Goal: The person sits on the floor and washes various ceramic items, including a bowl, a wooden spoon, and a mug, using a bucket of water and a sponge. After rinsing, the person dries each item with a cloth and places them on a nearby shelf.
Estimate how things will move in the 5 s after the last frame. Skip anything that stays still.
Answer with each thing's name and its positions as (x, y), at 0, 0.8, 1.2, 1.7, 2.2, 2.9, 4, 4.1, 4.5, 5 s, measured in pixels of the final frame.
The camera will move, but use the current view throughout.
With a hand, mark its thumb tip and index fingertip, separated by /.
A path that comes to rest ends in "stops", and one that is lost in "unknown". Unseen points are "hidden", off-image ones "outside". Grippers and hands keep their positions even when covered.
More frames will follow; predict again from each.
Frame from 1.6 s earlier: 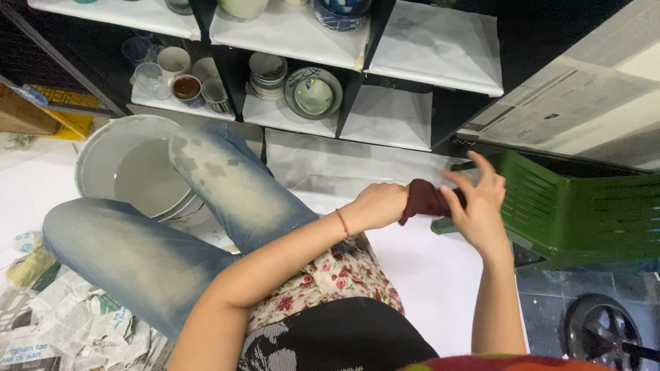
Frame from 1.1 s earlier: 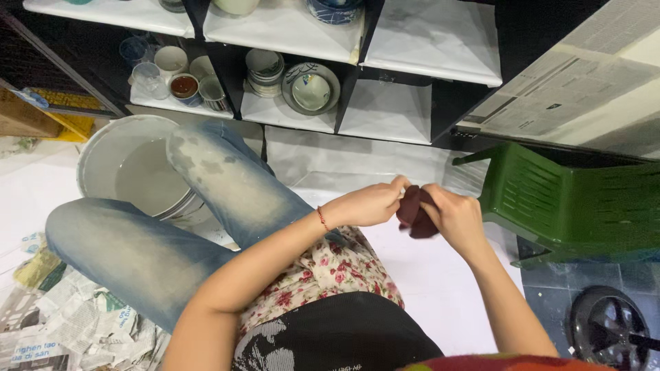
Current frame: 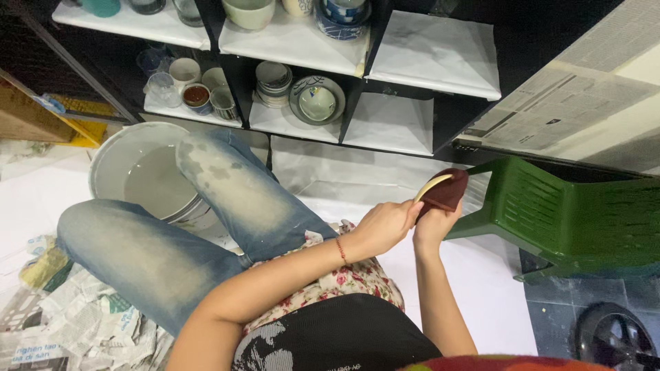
maroon cloth: (445, 192) (433, 198) (454, 205) (466, 209) (421, 192) (383, 217) (370, 160) (365, 132) (337, 46) (331, 35)
pale wooden spoon: (429, 185) (437, 176) (455, 195) (462, 198) (409, 175) (366, 161) (330, 92) (321, 62) outside outside
left hand: (418, 205)/(407, 217) (418, 206)/(413, 197) (415, 175)/(421, 183) (416, 201)/(412, 215) (410, 195)/(418, 161) (370, 134)/(387, 135) (344, 121)/(337, 100) (337, 109)/(333, 86) (317, 72)/(308, 39) (317, 50)/(318, 34)
right hand: (438, 188)/(444, 173) (421, 190)/(428, 176) (451, 185)/(441, 184) (469, 189)/(443, 191) (411, 194)/(421, 180) (385, 211)/(373, 219) (381, 114)/(370, 133) (376, 82)/(363, 104) outside/(334, 18) outside/(319, 18)

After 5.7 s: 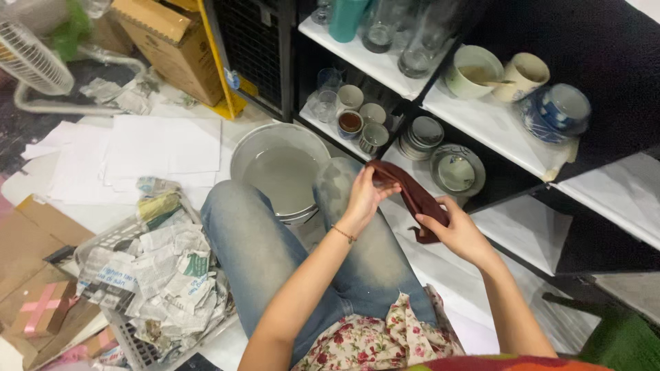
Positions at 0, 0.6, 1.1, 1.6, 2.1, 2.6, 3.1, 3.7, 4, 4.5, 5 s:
maroon cloth: (415, 196) (596, 249) (585, 195) (575, 199) (575, 199) (575, 199) (575, 199) (575, 199) (575, 199) hidden hidden
cream mug with blue pattern: (522, 77) (522, 77) (522, 77) (522, 77) (522, 77) (524, 74) (548, 83) (458, 152) (337, 148) (245, 156) (260, 189)
left hand: (372, 164)/(384, 164) (470, 204)/(481, 199) (554, 217)/(575, 188) (498, 145)/(493, 125) (489, 120)/(484, 102) (486, 116)/(489, 96) (488, 112)/(494, 94) (447, 136)/(464, 137) (342, 143)/(360, 139) (263, 153)/(270, 154) (266, 185)/(258, 201)
right hand: (421, 217)/(426, 209) (630, 245)/(618, 230) (576, 208)/(587, 186) (524, 155)/(523, 148) (495, 126)/(496, 120) (516, 100)/(523, 80) (543, 109)/(551, 99) (456, 184)/(457, 177) (371, 186)/(372, 174) (286, 166)/(285, 150) (282, 200)/(279, 198)

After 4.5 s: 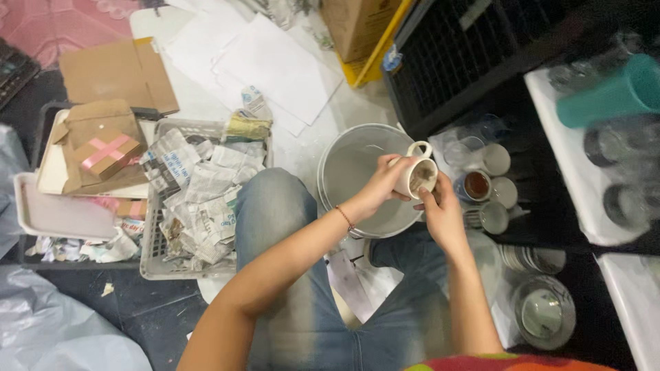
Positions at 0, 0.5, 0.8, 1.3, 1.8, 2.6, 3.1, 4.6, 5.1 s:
cream mug with blue pattern: (416, 176) (358, 175) (356, 188) (355, 189) (352, 187) (360, 184) (361, 185) (356, 163) (364, 139)
left hand: (406, 158)/(405, 156) (358, 162)/(339, 169) (355, 175)/(333, 179) (361, 180)/(347, 185) (360, 179)/(350, 181) (356, 191)/(353, 179) (358, 191)/(356, 175) (360, 171)/(355, 142) (350, 123)/(357, 126)
right hand: (422, 187)/(428, 168) (363, 184)/(360, 179) (354, 198)/(357, 189) (360, 190)/(363, 192) (355, 190)/(358, 190) (364, 186)/(381, 180) (364, 196)/(373, 190) (354, 193)/(357, 187) (379, 168)/(374, 169)

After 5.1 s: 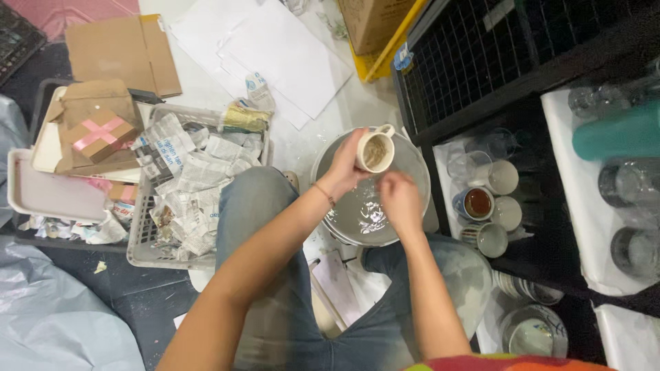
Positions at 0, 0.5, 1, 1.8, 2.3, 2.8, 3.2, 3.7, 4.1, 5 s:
cream mug with blue pattern: (375, 151) (384, 165) (384, 170) (385, 170) (385, 167) (387, 175) (383, 175) (382, 170) (382, 164) (366, 178)
left hand: (363, 131)/(370, 134) (374, 140)/(380, 140) (376, 146)/(385, 149) (388, 150)/(384, 151) (389, 151)/(383, 147) (391, 161)/(380, 154) (386, 159)/(379, 157) (381, 151)/(382, 152) (373, 142)/(379, 148) (364, 159)/(353, 164)
right hand: (388, 183)/(383, 183) (380, 191)/(390, 172) (374, 194)/(383, 175) (392, 170)/(405, 151) (392, 169)/(404, 147) (387, 171)/(391, 164) (386, 181)/(389, 169) (393, 172)/(396, 166) (398, 177)/(391, 158) (390, 179)/(378, 182)

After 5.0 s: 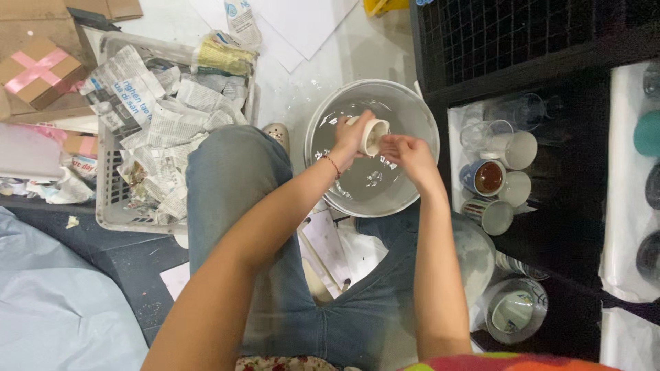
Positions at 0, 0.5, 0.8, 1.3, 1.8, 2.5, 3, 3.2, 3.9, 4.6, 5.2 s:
cream mug with blue pattern: (371, 136) (394, 132) (390, 129) (392, 122) (393, 121) (395, 122) (398, 127) (400, 142) (386, 150) (400, 146) (391, 151)
left hand: (372, 113)/(358, 118) (399, 115)/(385, 111) (398, 118)/(380, 112) (394, 110)/(380, 103) (394, 107)/(384, 101) (401, 113)/(388, 101) (401, 117)/(395, 108) (406, 121)/(401, 119) (396, 119)/(397, 138) (398, 114)/(398, 147) (397, 119)/(392, 146)
right hand: (399, 140)/(385, 142) (400, 138)/(413, 135) (391, 139)/(401, 129) (396, 133)/(406, 122) (398, 132)/(410, 116) (397, 132)/(411, 109) (406, 136)/(418, 113) (411, 132)/(420, 116) (401, 138)/(401, 129) (419, 144)/(414, 119) (404, 145)/(408, 134)

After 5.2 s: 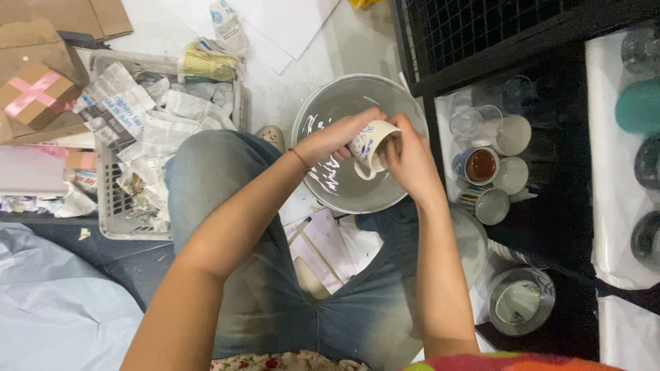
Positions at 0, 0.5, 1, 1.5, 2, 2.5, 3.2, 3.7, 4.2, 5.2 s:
cream mug with blue pattern: (375, 145) (377, 144) (382, 136) (378, 133) (370, 132) (348, 145) (350, 159) (352, 126) (354, 125) (371, 137)
left hand: (379, 113)/(378, 141) (382, 114)/(386, 128) (382, 109)/(384, 119) (378, 109)/(385, 113) (369, 107)/(365, 112) (357, 128)/(352, 139) (361, 154)/(348, 145) (363, 137)/(341, 110) (341, 95)/(344, 118) (360, 104)/(374, 117)
right hand: (388, 139)/(390, 128) (392, 134)/(401, 126) (392, 133)/(403, 118) (389, 137)/(398, 127) (379, 131)/(381, 125) (357, 146)/(353, 154) (356, 165)/(357, 156) (357, 154)/(361, 150) (401, 149)/(394, 130) (371, 166)/(368, 146)

